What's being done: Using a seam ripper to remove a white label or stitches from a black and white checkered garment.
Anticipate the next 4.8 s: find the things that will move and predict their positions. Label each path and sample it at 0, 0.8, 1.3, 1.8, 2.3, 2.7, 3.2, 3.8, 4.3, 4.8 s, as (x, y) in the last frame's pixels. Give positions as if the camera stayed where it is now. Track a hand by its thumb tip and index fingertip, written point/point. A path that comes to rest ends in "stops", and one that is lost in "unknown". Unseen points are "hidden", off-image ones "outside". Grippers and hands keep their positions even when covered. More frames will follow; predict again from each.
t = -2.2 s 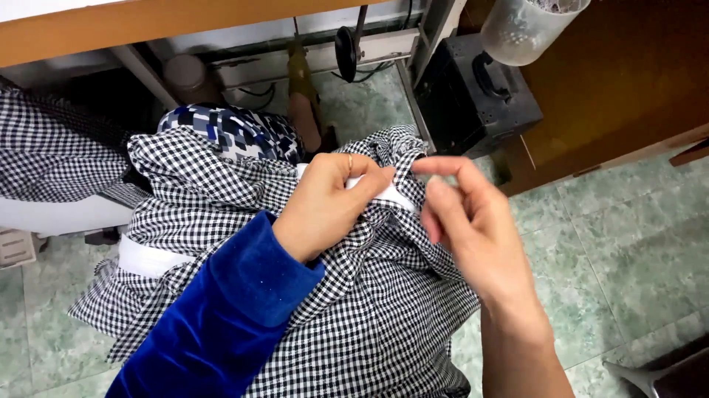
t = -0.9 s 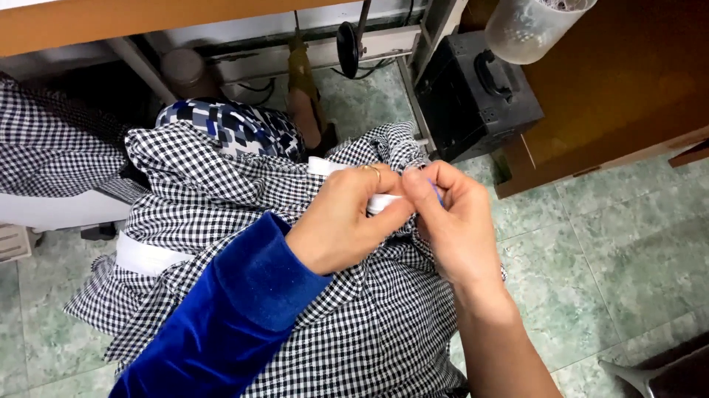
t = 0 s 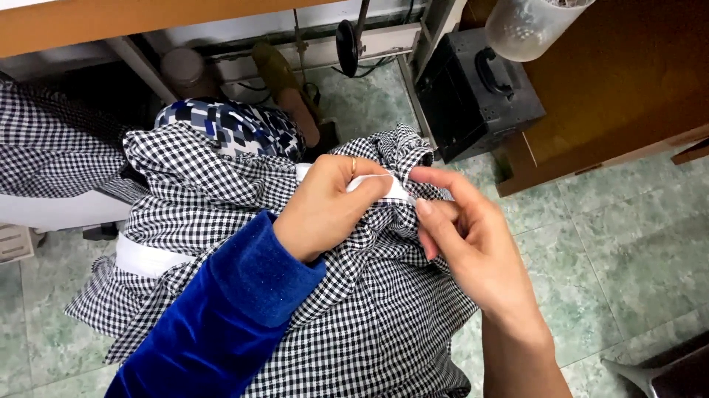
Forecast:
blue-handled seam ripper: (415, 202) (411, 197) (433, 182) (425, 191) (416, 200) (429, 189) (444, 175) (477, 160) (446, 181) (420, 198)
left hand: (388, 182)/(396, 200) (390, 181)/(397, 202) (403, 196)/(408, 206) (389, 188)/(404, 195) (387, 182)/(403, 182) (393, 191)/(403, 191) (402, 200)/(409, 207) (377, 201)/(373, 208) (403, 182)/(386, 211) (398, 186)/(399, 207)
right hand: (420, 206)/(404, 176) (416, 200)/(404, 185) (403, 172)/(407, 192) (437, 168)/(420, 158) (423, 202)/(407, 174) (422, 197)/(409, 183) (410, 167)/(417, 182) (435, 154)/(446, 180) (445, 182)/(423, 174) (426, 202)/(412, 184)

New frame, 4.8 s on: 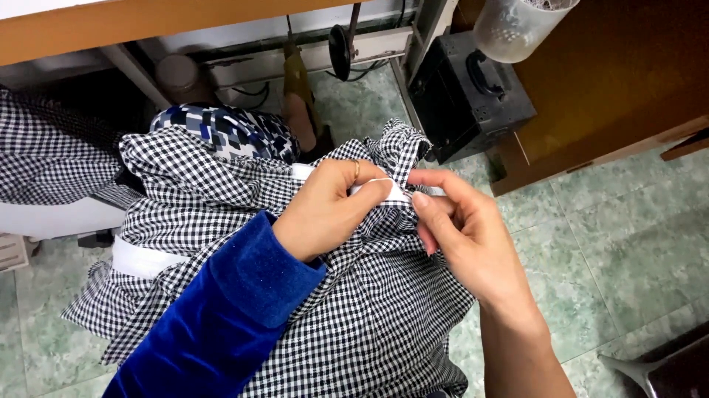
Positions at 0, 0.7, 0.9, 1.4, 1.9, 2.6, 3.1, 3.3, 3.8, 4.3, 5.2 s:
blue-handled seam ripper: (411, 196) (428, 183) (466, 149) (419, 200) (416, 201) (412, 195) (412, 196) (413, 196) (445, 175) (476, 154) (420, 198)
left hand: (389, 184)/(391, 205) (411, 215)/(412, 225) (392, 197)/(399, 204) (387, 191)/(403, 199) (386, 191)/(403, 196) (388, 189)/(404, 198) (391, 189)/(408, 196) (390, 190)/(405, 196) (393, 190)/(406, 200) (395, 193)/(401, 206) (392, 194)/(407, 196)
right hand: (417, 199)/(403, 182) (394, 172)/(412, 197) (431, 146)/(445, 169) (424, 201)/(402, 178) (423, 205)/(400, 180) (420, 195)/(401, 186) (418, 198)/(398, 187) (419, 199)/(399, 187) (411, 186)/(400, 191) (445, 150)/(447, 167) (429, 199)/(408, 181)

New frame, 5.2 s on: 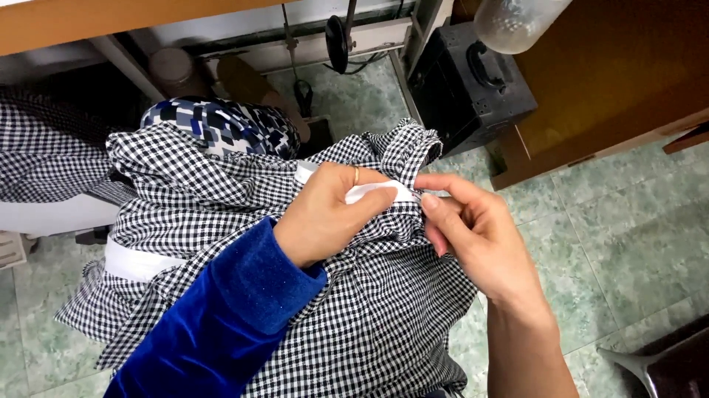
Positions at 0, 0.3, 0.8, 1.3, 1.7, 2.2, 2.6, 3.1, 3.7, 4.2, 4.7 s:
blue-handled seam ripper: (419, 197) (417, 196) (429, 189) (485, 169) (472, 175) (420, 201) (417, 198) (437, 190) (430, 197) (423, 203) (471, 181)
left hand: (389, 192)/(405, 194) (388, 195)/(407, 194) (404, 210)/(413, 218) (379, 183)/(356, 194) (415, 203)/(408, 211) (396, 185)/(402, 199) (396, 186)/(402, 198) (415, 217)/(419, 224) (398, 190)/(413, 202) (400, 185)/(418, 192) (397, 191)/(414, 194)
right hand: (427, 198)/(406, 179) (425, 198)/(404, 183) (399, 179)/(406, 199) (438, 157)/(456, 194) (435, 163)/(441, 192) (427, 207)/(411, 189) (423, 203)/(410, 189) (409, 181)/(425, 205) (438, 198)/(420, 174) (431, 206)/(413, 185) (428, 199)/(409, 188)

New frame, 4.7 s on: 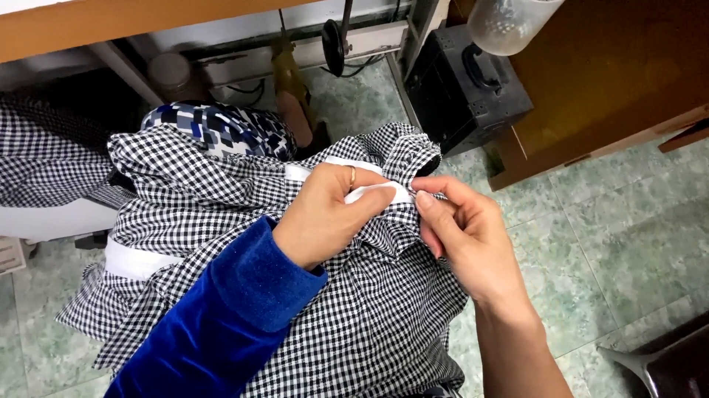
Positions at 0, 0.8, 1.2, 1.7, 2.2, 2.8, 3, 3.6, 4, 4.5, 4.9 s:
blue-handled seam ripper: (464, 179) (543, 142) (441, 203) (457, 193) (416, 204) (435, 194) (441, 190) (459, 180) (419, 203) stops
left hand: (392, 189)/(409, 192) (377, 200)/(385, 207) (378, 219)/(370, 224) (377, 222)/(388, 211) (391, 189)/(404, 192) (390, 199)/(405, 199) (403, 215)/(416, 212) (393, 196)/(402, 204) (390, 189)/(402, 195) (388, 192)/(402, 194) (385, 193)/(400, 197)
right hand: (423, 196)/(404, 186) (509, 132)/(502, 151) (409, 196)/(413, 220) (418, 188)/(426, 202) (422, 208)/(406, 186) (417, 201)/(403, 193) (416, 182)/(406, 203) (431, 167)/(420, 172) (427, 206)/(410, 188) stops

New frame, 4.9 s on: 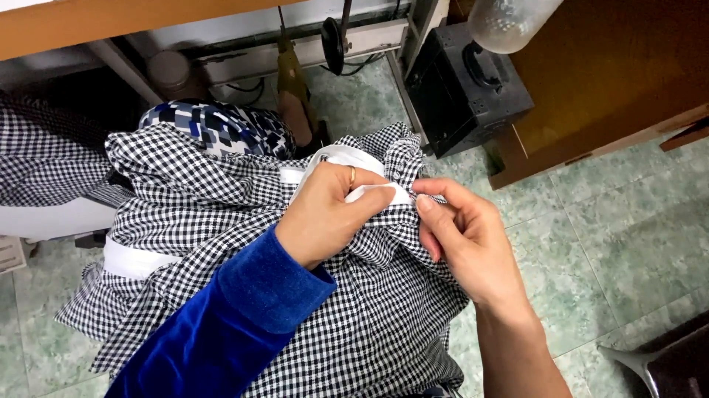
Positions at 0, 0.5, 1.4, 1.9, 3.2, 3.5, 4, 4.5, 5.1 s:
black and white checkered garment with white band: (307, 266) (307, 266) (306, 266) (309, 268) (312, 268) (319, 274) (317, 270) (311, 269) (309, 269)
blue-handled seam ripper: (414, 198) (416, 199) (443, 182) hidden (510, 165) (493, 191) (469, 187) (417, 207) (418, 205)
left hand: (384, 191)/(399, 196) (389, 193)/(407, 194) (410, 207)/(417, 214) (397, 193)/(414, 198) (410, 210)/(415, 208) (363, 193)/(351, 206) (412, 201)/(394, 224) (397, 190)/(400, 209) (400, 189)/(396, 216)
right hand: (424, 200)/(404, 186) (424, 204)/(403, 189) (412, 174)/(415, 190) (436, 186)/(412, 172) (466, 156)/(474, 176) (441, 177)/(449, 197) (442, 175)/(430, 182) (423, 215)/(411, 195) (421, 203)/(413, 200)

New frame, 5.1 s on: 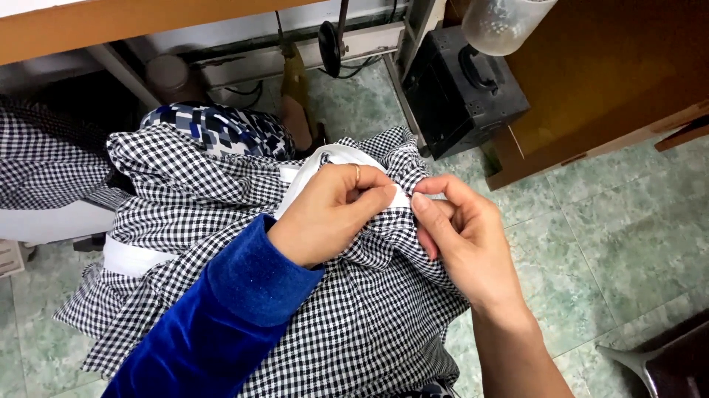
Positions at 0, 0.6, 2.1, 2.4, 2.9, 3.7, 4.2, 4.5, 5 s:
blue-handled seam ripper: (414, 203) (415, 200) hidden (419, 203) hidden hidden (419, 204) (440, 192) (478, 169)
left hand: (396, 187)/(392, 213) (395, 189)/(402, 203) (395, 185)/(408, 197) (393, 189)/(409, 202) (396, 195)/(411, 205) (397, 189)/(412, 195) (400, 191)/(416, 198) (400, 199)/(419, 204) (396, 202)/(413, 205)
right hand: (417, 201)/(410, 198) (421, 203)/(411, 203) (432, 201)/(407, 184) (429, 206)/(407, 187) (425, 200)/(409, 194) (440, 174)/(409, 174) (428, 206)/(410, 185) (416, 203)/(411, 199) (441, 157)/(454, 188)

